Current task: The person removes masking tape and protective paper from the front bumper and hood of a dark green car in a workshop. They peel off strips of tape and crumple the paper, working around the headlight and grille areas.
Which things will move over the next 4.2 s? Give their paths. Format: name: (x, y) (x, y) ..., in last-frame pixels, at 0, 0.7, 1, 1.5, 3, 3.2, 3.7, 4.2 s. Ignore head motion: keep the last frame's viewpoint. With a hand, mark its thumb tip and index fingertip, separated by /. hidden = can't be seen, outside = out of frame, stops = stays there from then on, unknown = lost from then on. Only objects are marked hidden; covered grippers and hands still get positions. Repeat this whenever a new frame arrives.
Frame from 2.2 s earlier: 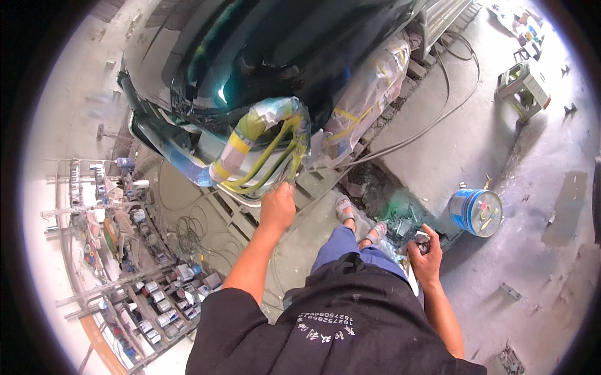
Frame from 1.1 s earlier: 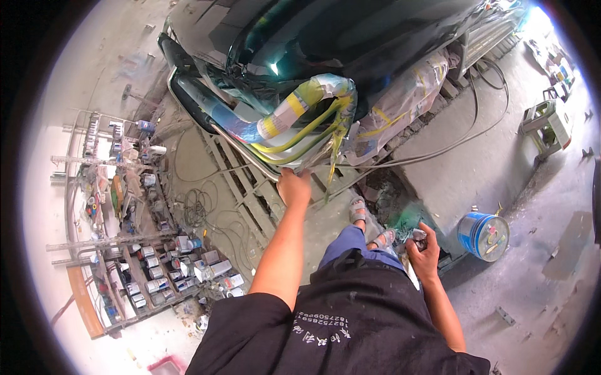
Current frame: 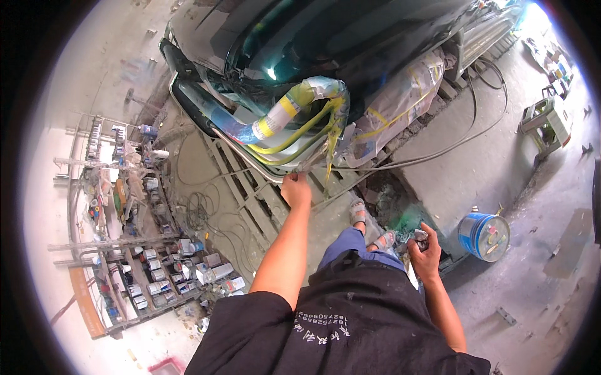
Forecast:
crumpled wad of masking paper and tape: (419, 241) (421, 241) (424, 243) (424, 244) (433, 252) (418, 237) (374, 221) (378, 219)
left hand: (301, 172)/(297, 176) (302, 172)/(300, 170) (301, 173)/(302, 166) (287, 185)/(285, 182) (285, 219)/(284, 224) (314, 218)/(314, 224) (372, 212)/(384, 209) (364, 213)/(376, 212)
right hand: (412, 241)/(422, 225) (414, 241)/(424, 225) (416, 244)/(427, 228) (415, 245)/(427, 230) (427, 250)/(439, 240) (411, 238)/(419, 222) (368, 224)/(383, 195) (372, 219)/(389, 191)

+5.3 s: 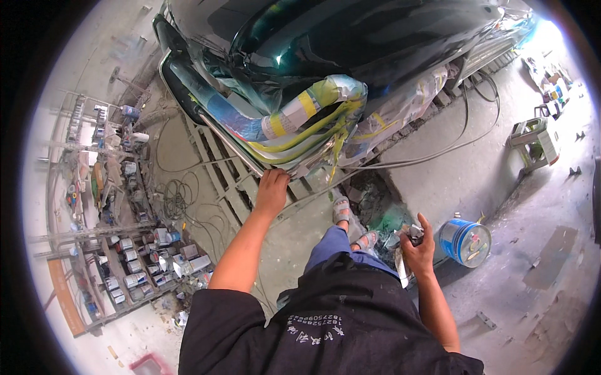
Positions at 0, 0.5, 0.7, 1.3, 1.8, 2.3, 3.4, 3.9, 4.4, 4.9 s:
crumpled wad of masking paper and tape: (410, 237) (402, 239) (403, 239) (420, 249) (419, 243) (372, 228) (395, 232) (392, 232) (395, 232) (400, 236)
small green-stained paper scrap: (294, 172) (286, 178) (288, 175) (289, 173) (340, 207) (357, 227) hidden hidden hidden hidden
left hand: (288, 182)/(287, 177) (283, 179)/(281, 185) (288, 177)/(281, 182) (276, 177)/(269, 177) (331, 220)/(327, 224) (366, 230)/(373, 224) (284, 171)/(287, 168) (285, 170)/(289, 165) (283, 165)/(284, 159) (301, 204)/(297, 198)
right hand: (404, 236)/(419, 216) (397, 239)/(408, 220) (396, 240)/(406, 222) (415, 248)/(427, 235) (411, 244)/(420, 226) (367, 231)/(380, 203) (388, 232)/(399, 214) (387, 233)/(398, 214) (388, 233)/(399, 215) (393, 238)/(405, 219)

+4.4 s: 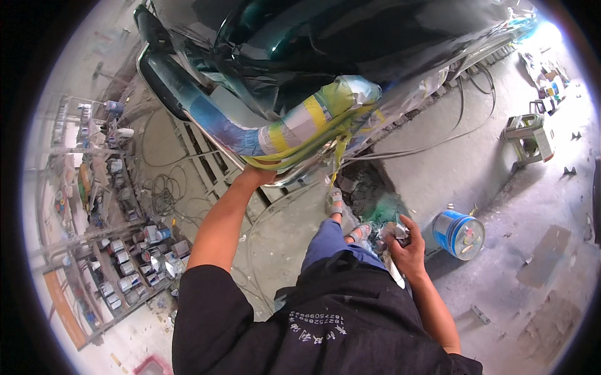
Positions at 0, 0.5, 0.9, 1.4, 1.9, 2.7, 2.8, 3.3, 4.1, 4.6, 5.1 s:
crumpled wad of masking paper and tape: (396, 236) (402, 241) (405, 248) (399, 205) (397, 183) (428, 201) (430, 205) (420, 214) (382, 214) (408, 209) (460, 166)
paint-stained masking paper piece: (352, 139) (352, 139) (326, 170) (361, 163) (372, 164) (410, 173) (414, 178) (409, 183) hidden hidden hidden
left hand: (276, 164)/(277, 157) (297, 207)/(292, 200) (333, 178)/(332, 177) (369, 195)/(368, 189) (359, 202)/(363, 194) (334, 137)/(339, 138) (330, 138)/(334, 138) (360, 212)/(364, 215) (371, 199)/(387, 195) (380, 198)/(395, 196) (347, 169)/(338, 164)
right hand: (390, 238)/(401, 219) (395, 242)/(406, 223) (398, 249)/(409, 229) (396, 201)/(407, 180) (391, 182)/(398, 163) (423, 206)/(434, 180) (425, 212)/(436, 186) (416, 216)/(421, 192) (375, 215)/(409, 177) (397, 203)/(437, 169) (454, 165)/(463, 135)

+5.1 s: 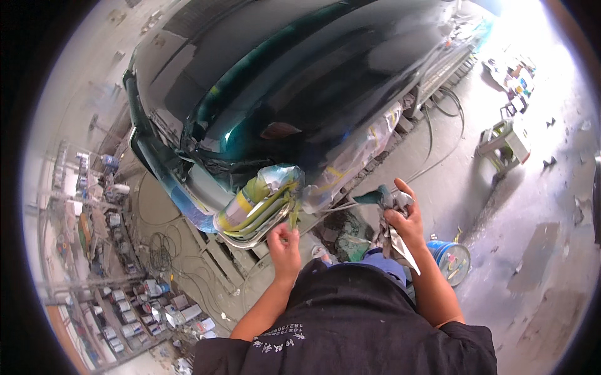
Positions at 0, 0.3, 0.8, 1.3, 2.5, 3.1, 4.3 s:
crumpled wad of masking paper and tape: (394, 211) (395, 189) (403, 169) (400, 172) (410, 169) (404, 172) (382, 179)
left hand: (297, 230)/(292, 226) (297, 204)/(293, 208) (356, 175)/(352, 188) (308, 232)/(302, 235) (285, 183)/(280, 182) (164, 168)/(170, 184) (338, 208)/(345, 183)
right hand: (386, 212)/(396, 180) (391, 195)/(387, 168) (403, 173)/(391, 151) (403, 178)/(385, 157) (413, 172)/(402, 156) (404, 176)/(393, 162) (373, 185)/(365, 145)

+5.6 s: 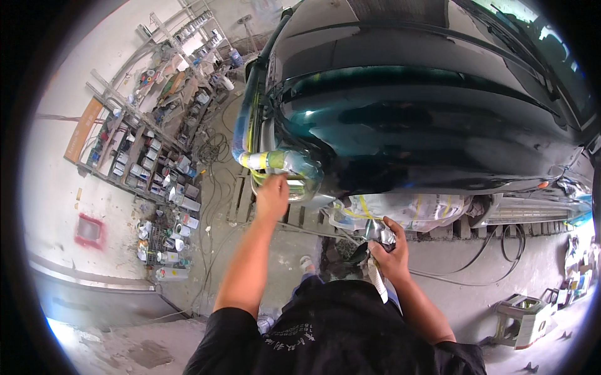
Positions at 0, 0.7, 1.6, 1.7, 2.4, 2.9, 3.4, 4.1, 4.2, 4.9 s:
crumpled wad of masking paper and tape: (377, 239) (375, 245) (371, 246) (370, 246) (353, 247) (320, 247) (250, 251) (339, 271) (341, 271) (371, 285)
long yellow masking tape strip: (265, 181) (273, 183) (277, 190) (265, 189) (204, 135) (152, 111) (235, 238) hidden hidden hidden
left hand: (293, 182)/(286, 176) (304, 187)/(304, 180) (259, 193)/(261, 191) (243, 196)/(245, 194) (144, 148)/(146, 148) (98, 133)/(99, 134) (177, 203)/(184, 201) (318, 254)/(330, 247) (320, 254)/(332, 246) (305, 178)/(305, 176)
right hand: (370, 245)/(385, 220) (368, 249)/(382, 226) (363, 250)/(377, 230) (362, 250)/(375, 231) (346, 252)/(360, 232) (313, 252)/(330, 231) (240, 257)/(253, 203) (331, 269)/(348, 237) (332, 271)/(347, 239) (368, 281)/(381, 253)

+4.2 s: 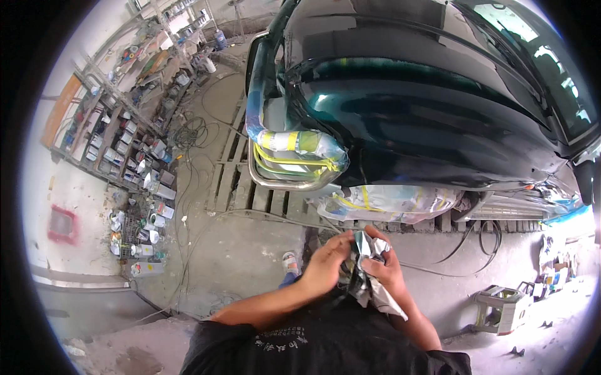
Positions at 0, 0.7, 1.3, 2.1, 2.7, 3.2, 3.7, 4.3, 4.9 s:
crumpled wad of masking paper and tape: (367, 262) (394, 275) (388, 269) (357, 256) (261, 238) (361, 269) (349, 272) (393, 273) (393, 284)
yellow tape strip with white paper: (286, 161) (278, 159) (244, 164) (168, 76) (168, 210) (326, 274) (334, 284) (343, 293) (345, 296)
left hand: (344, 245)/(354, 238) (321, 165)/(321, 163) (219, 171)/(225, 171) (105, 85)/(108, 82) (110, 165)/(124, 158) (298, 268)/(299, 258) (340, 282)/(349, 270) (313, 194)/(304, 183) (313, 177)/(311, 170)
right hand: (362, 263)/(370, 230) (396, 270)/(399, 244) (388, 266)/(391, 241) (357, 255)/(363, 230) (262, 252)/(271, 185) (362, 270)/(353, 222) (349, 275)/(358, 234) (398, 268)/(402, 240) (399, 276)/(403, 251)

